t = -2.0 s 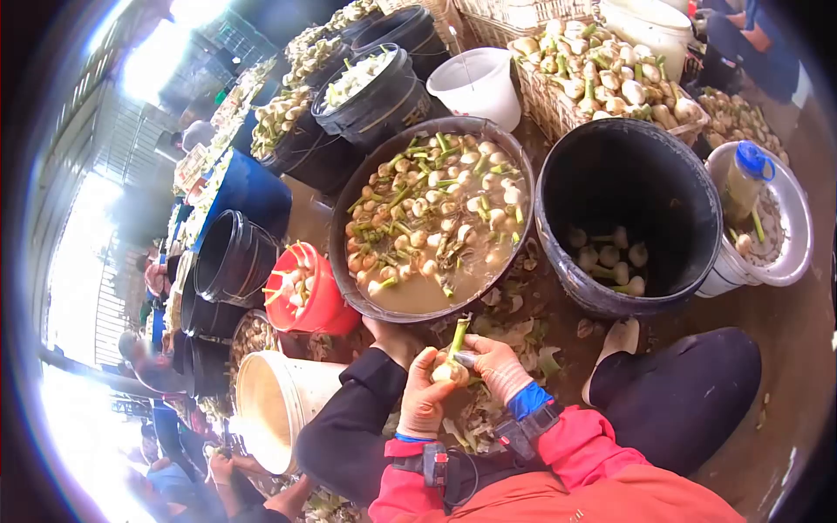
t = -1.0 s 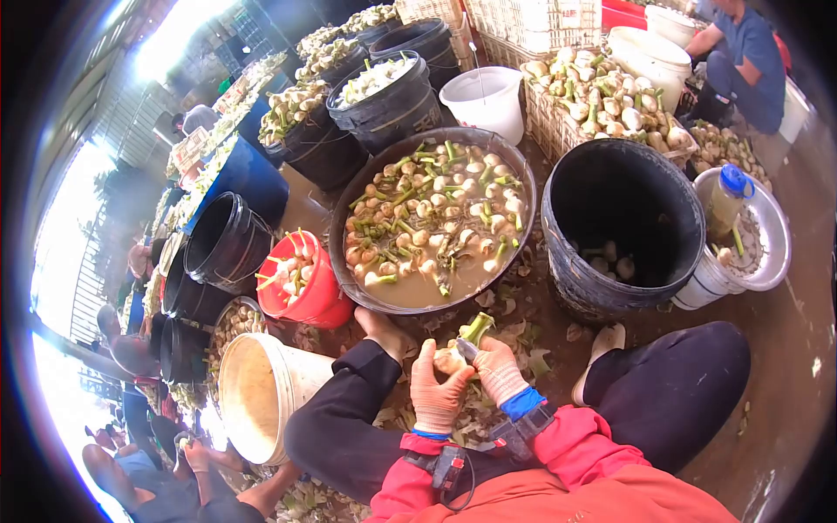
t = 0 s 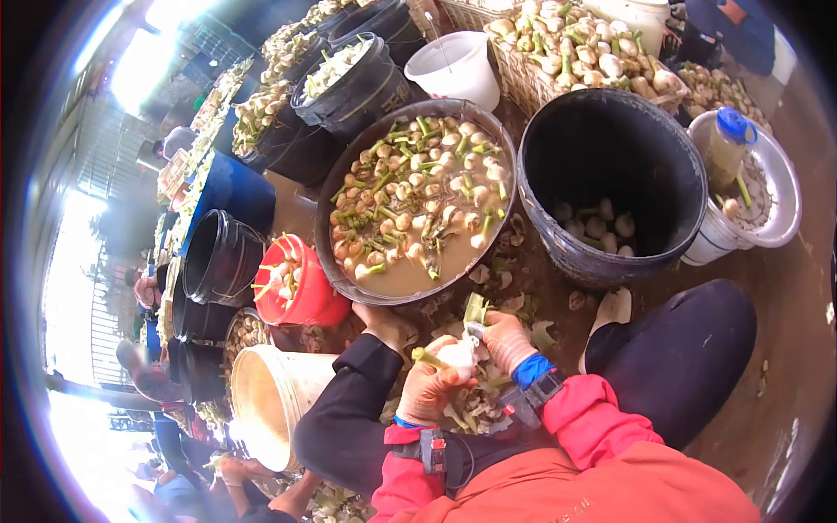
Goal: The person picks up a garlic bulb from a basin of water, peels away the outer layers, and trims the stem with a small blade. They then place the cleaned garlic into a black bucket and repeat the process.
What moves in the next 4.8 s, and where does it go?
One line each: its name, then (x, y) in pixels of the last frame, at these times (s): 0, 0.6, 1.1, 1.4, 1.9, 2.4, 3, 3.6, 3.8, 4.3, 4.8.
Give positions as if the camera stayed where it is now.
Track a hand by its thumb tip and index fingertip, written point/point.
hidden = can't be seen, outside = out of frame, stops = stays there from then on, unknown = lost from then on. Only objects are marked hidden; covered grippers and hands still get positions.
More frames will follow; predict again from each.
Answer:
small metal blade: (475, 329) (457, 349) (487, 306) (461, 353) (461, 341) (455, 341) (464, 365) (475, 337) (479, 317) (472, 316) (471, 322)
garlic bulb with green stem: (455, 358) (447, 354) (402, 353) (409, 351) (448, 350) (439, 349) (441, 269) hidden hidden hidden hidden
garlic bulb with green stem: hidden hidden hidden hidden hidden hidden hidden hidden (419, 246) (484, 298) (451, 346)
left hand: (455, 374)/(452, 340) (464, 364)/(448, 331) (383, 356)/(387, 349) (384, 355)/(390, 343) (442, 359)/(435, 349) (420, 357)/(416, 342) (396, 272)/(424, 261) (430, 252)/(430, 252) (428, 259)/(429, 249) (473, 360)/(471, 356) (444, 344)/(445, 322)
right hand: (469, 328)/(471, 326) (456, 346)/(444, 328) (479, 305)/(479, 281) (472, 358)/(453, 341) (463, 341)/(454, 326) (457, 338)/(449, 320) (474, 368)/(459, 362) (475, 336)/(467, 330) (474, 309)/(475, 299) (463, 314)/(477, 277) (466, 320)/(463, 305)

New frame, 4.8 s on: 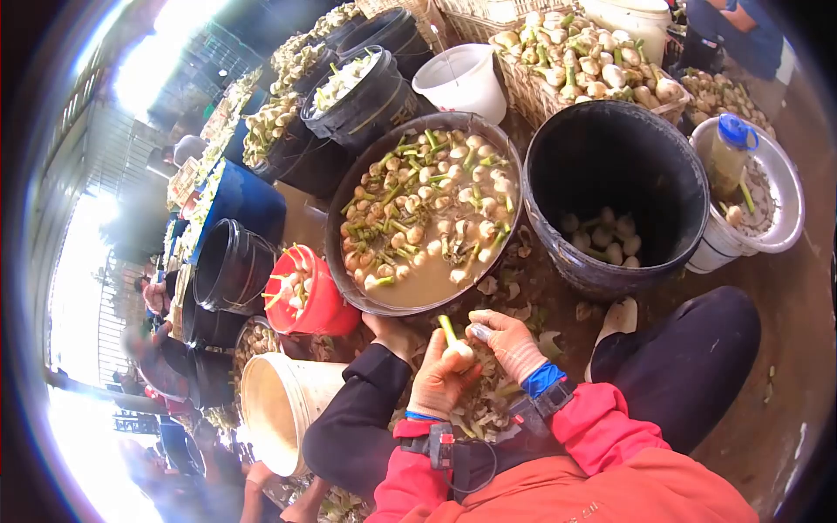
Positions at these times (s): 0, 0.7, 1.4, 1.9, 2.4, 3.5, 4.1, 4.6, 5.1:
small metal blade: (479, 332) (473, 347) (467, 348) (470, 346) (500, 326) (470, 369) (478, 348) (481, 341) (487, 330)
garlic bulb with green stem: (459, 356) (458, 365) (456, 359) (445, 342) (443, 378) (421, 366) hidden hidden hidden
left hand: (452, 354)/(453, 332) (424, 350)/(425, 345) (437, 357)/(438, 339) (473, 356)/(434, 329) (432, 367)/(433, 352) (397, 358)/(408, 357) (228, 351)/(220, 354) (466, 276)/(467, 266) (478, 268)/(459, 263)
right hand: (474, 331)/(471, 316) (465, 345)/(456, 336) (460, 347)/(455, 337) (464, 346)/(461, 331) (495, 320)/(492, 311) (471, 370)/(461, 362) (474, 348)/(469, 340) (478, 339)/(475, 332) (483, 326)/(481, 319)

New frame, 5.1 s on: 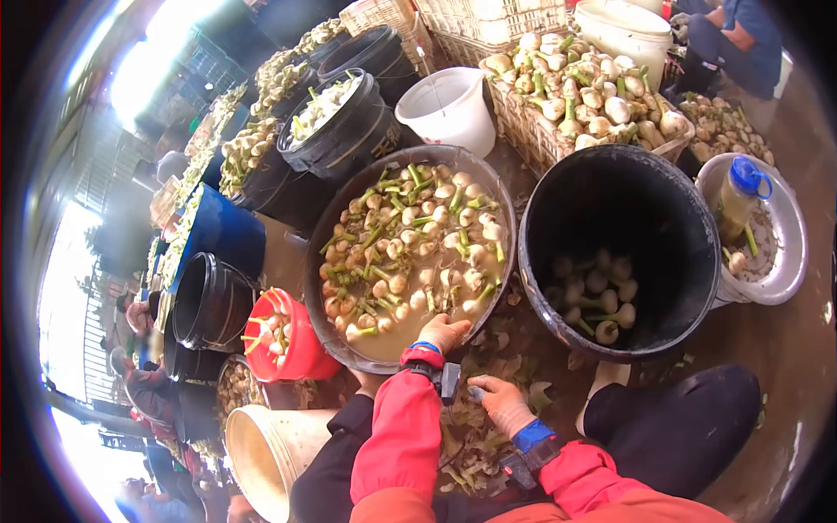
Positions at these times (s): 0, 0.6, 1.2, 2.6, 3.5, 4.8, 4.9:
small metal blade: (476, 392) (478, 380) (465, 412) (461, 414) (465, 410) (451, 431) (442, 437)
garlic bulb with green stem: hidden (447, 379) (449, 424) (439, 431) (437, 430) (400, 434) (407, 436)
left hand: (465, 324)/(445, 315) (462, 387)/(450, 363) (452, 430)/(443, 406) (439, 437)/(429, 413) (417, 430)/(416, 421) (379, 428)/(391, 419) (385, 428)/(397, 419)
right hand: (472, 389)/(469, 381) (476, 375)/(476, 354) (461, 409)/(452, 390) (454, 412)/(447, 395) (454, 408)/(447, 391) (451, 434)/(440, 413) (440, 437)/(430, 414)

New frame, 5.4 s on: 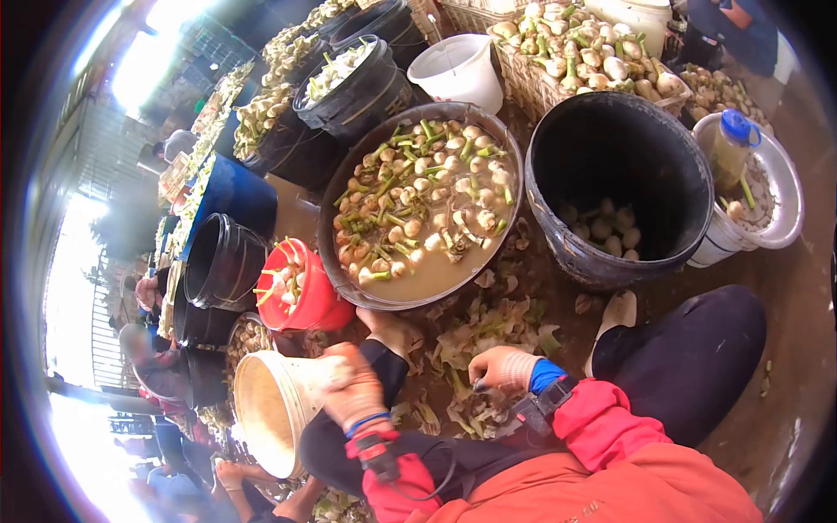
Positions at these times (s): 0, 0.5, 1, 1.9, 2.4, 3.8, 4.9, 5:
small metal blade: (480, 384) (475, 351) (484, 332) (504, 308) (478, 317) (473, 348) (476, 335) (473, 340)
garlic bulb with green stem: hidden hidden (453, 216) (468, 280) (477, 324) (448, 360) (463, 349) (450, 358)
left hand: (310, 376)/(321, 369) (459, 239)/(436, 212) (431, 235)/(432, 234) (458, 282)/(448, 277) (461, 340)/(458, 337) (434, 357)/(433, 336) (445, 347)/(458, 344) (460, 351)/(458, 346)
right hand: (480, 387)/(474, 382) (471, 350)/(467, 340) (485, 330)/(478, 319) (502, 305)/(500, 295) (477, 319)/(469, 300) (463, 347)/(454, 328) (474, 340)/(464, 323) (473, 342)/(465, 325)

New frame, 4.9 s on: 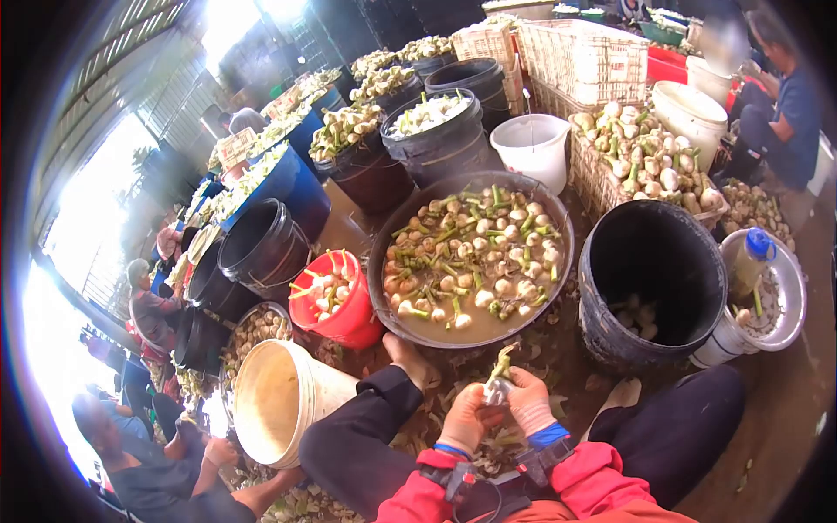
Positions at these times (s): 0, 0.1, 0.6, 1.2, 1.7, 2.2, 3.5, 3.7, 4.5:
small metal blade: (505, 383) (500, 387) (531, 371) (494, 395) (519, 380) (492, 399) (508, 385) (508, 386) (508, 392)
garlic bulb with green stem: (494, 391) (481, 396) (509, 415) (480, 409) (451, 392) (283, 392) hidden hidden hidden
garlic bulb with green stem: hidden hidden hidden hidden hidden hidden (502, 382) (507, 387) (480, 392)
left hand: (476, 387)/(485, 388) (489, 393)/(486, 389) (497, 427)/(516, 401) (486, 413)/(473, 385) (423, 387)/(442, 383) (315, 347)/(328, 339) (507, 397)/(494, 369) (508, 399)/(498, 372) (453, 385)/(479, 381)
right hand: (502, 386)/(496, 370) (500, 388)/(496, 373) (526, 373)/(519, 366) (490, 393)/(484, 375) (518, 376)/(513, 365) (489, 396)/(487, 388) (504, 387)/(497, 369) (507, 384)/(501, 371) (501, 389)/(489, 376)

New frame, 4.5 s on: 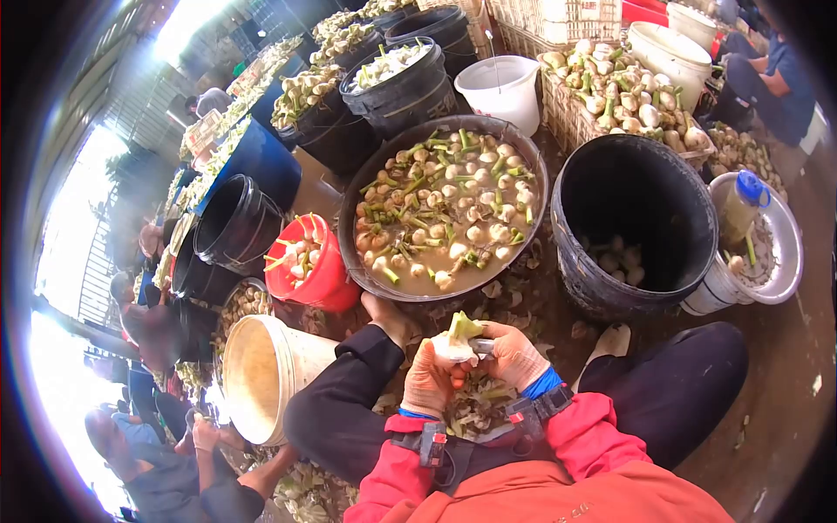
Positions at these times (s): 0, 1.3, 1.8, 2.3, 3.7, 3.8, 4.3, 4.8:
small metal blade: (481, 346) (478, 345) (499, 327) (481, 347) (488, 332) (488, 336) (494, 332) (487, 337)
garlic bulb with green stem: (451, 348) (431, 352) (411, 353) (331, 338) hidden hidden hidden hidden
left hand: (422, 342)/(451, 335) (417, 343)/(421, 340) (386, 343)/(410, 333) (299, 341)/(321, 328) (487, 350)/(472, 313) (489, 353)/(472, 320) (474, 350)/(463, 325) (445, 343)/(455, 330)
right hand: (473, 343)/(460, 330) (478, 341)/(480, 319) (495, 332)/(492, 315) (477, 349)/(475, 341) (483, 325)/(484, 304) (483, 330)/(484, 309) (488, 333)/(479, 316) (480, 333)/(476, 316)

